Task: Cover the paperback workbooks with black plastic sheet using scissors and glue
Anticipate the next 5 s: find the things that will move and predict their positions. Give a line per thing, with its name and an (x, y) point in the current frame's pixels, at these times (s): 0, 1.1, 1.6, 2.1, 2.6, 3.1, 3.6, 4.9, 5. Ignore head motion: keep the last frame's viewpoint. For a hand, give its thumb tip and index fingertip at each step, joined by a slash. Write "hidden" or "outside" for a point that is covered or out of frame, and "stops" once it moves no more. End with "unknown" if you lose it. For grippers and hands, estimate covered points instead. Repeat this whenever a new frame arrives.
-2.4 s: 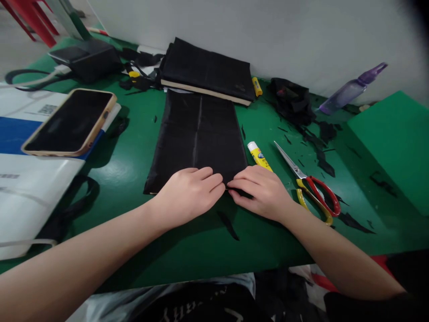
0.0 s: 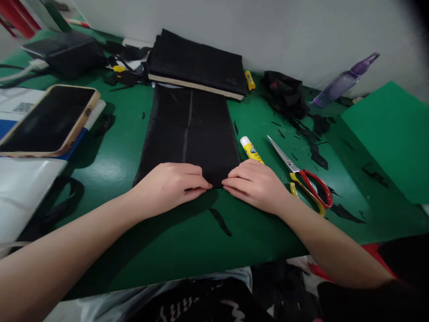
right hand: (227, 187)/(223, 185) (224, 185)/(226, 191) (224, 185)/(221, 186) (227, 192)/(222, 192) (247, 170)/(238, 177) (232, 186)/(230, 188) (230, 187)/(226, 184) (230, 185)/(228, 189) (230, 187)/(229, 190)

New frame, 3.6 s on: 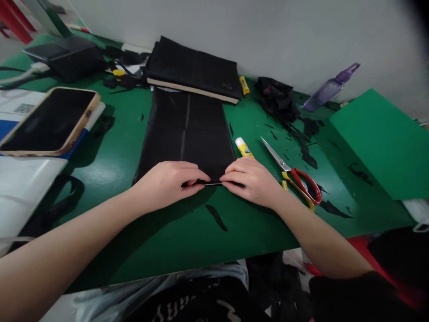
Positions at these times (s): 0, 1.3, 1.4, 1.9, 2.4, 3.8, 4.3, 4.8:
yellow glue stick with white cap: (245, 150) (245, 150) (245, 150) (245, 150) (245, 150) (246, 155) (254, 148) (254, 147)
left hand: (202, 184)/(209, 181) (203, 182)/(204, 183) (202, 182)/(203, 183) (204, 191)/(208, 184) (202, 191)/(209, 185) (194, 183)/(203, 177) (195, 185)/(206, 158) (191, 185)/(207, 165)
right hand: (225, 184)/(222, 182) (226, 182)/(224, 186) (225, 184)/(224, 188) (231, 190)/(225, 190) (237, 176)/(226, 173) (251, 153)/(244, 150) (248, 153)/(253, 144) (309, 142)/(304, 136)

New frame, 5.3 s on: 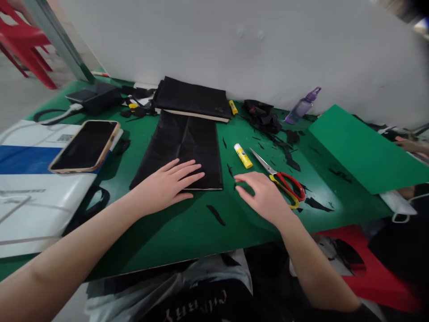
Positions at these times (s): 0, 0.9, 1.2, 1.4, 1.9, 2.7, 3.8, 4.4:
left hand: (191, 195)/(204, 174) (190, 183)/(200, 173) (179, 179)/(190, 162) (172, 178)/(185, 166) (164, 175)/(180, 162) (164, 173)/(178, 163) (190, 184)/(206, 172) (189, 183)/(200, 173)
right hand: (241, 188)/(234, 180) (222, 173)/(208, 164) (225, 170)/(210, 163) (225, 173)/(210, 170) (283, 169)/(286, 158) (211, 183)/(199, 165) (210, 175)/(197, 166) (209, 183)/(201, 163)

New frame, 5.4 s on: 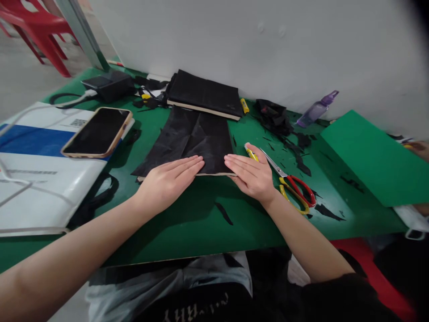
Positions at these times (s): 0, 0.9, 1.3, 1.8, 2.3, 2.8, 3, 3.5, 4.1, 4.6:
scissors with red and yellow handles: (282, 175) (283, 176) (282, 174) (296, 169) (284, 175) (263, 189) (258, 188) (258, 183) stops
left hand: (193, 176)/(204, 164) (190, 174)/(203, 164) (189, 175)/(203, 164) (190, 176)/(204, 164) (191, 172)/(192, 155) (188, 171)/(182, 132) (188, 170)/(184, 137) (189, 169)/(188, 159) stops
right hand: (230, 176)/(222, 165) (293, 186)/(302, 182) (289, 186)/(295, 186) (289, 187)/(301, 174) (268, 191)/(281, 182) (263, 194)/(276, 184) (261, 192)/(273, 181) (260, 189)/(278, 178) (259, 186)/(275, 177) (261, 188)/(274, 176)

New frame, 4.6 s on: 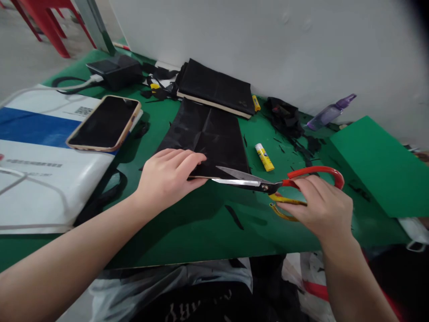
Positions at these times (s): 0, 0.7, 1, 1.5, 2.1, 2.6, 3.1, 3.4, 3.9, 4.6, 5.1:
scissors with red and yellow handles: (269, 188) (273, 188) (274, 189) (272, 189) (273, 191) (271, 188) (271, 187) (271, 186) (278, 187) (285, 187) (279, 193)
right hand: (276, 194)/(292, 183) (281, 196)/(291, 185) (282, 194)/(292, 185) (282, 193)/(292, 187) (282, 193)/(294, 188) (284, 192)/(293, 187) (282, 190)/(292, 184) (284, 189)/(292, 185) (289, 191)/(295, 184) (291, 195)/(302, 188) (283, 198)/(297, 192)

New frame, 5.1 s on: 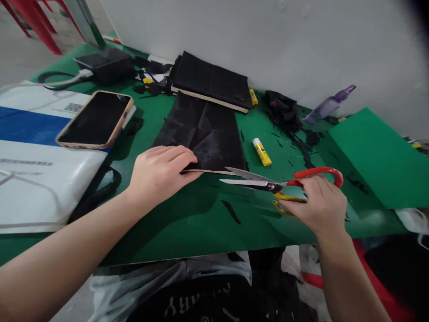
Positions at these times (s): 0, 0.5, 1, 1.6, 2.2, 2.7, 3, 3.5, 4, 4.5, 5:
scissors with red and yellow handles: (276, 187) (276, 183) (273, 182) (273, 182) (275, 183) (288, 177) (286, 183) (276, 184) (271, 181) stops
right hand: (280, 192)/(294, 185) (280, 186)/(296, 181) (278, 184)/(291, 181) (279, 183)/(295, 184) (281, 187)/(294, 182) (297, 183)/(301, 172) (287, 190)/(299, 183) (283, 186)/(295, 182) (279, 182)/(288, 180) (281, 180)/(287, 179) (283, 180)/(287, 180)

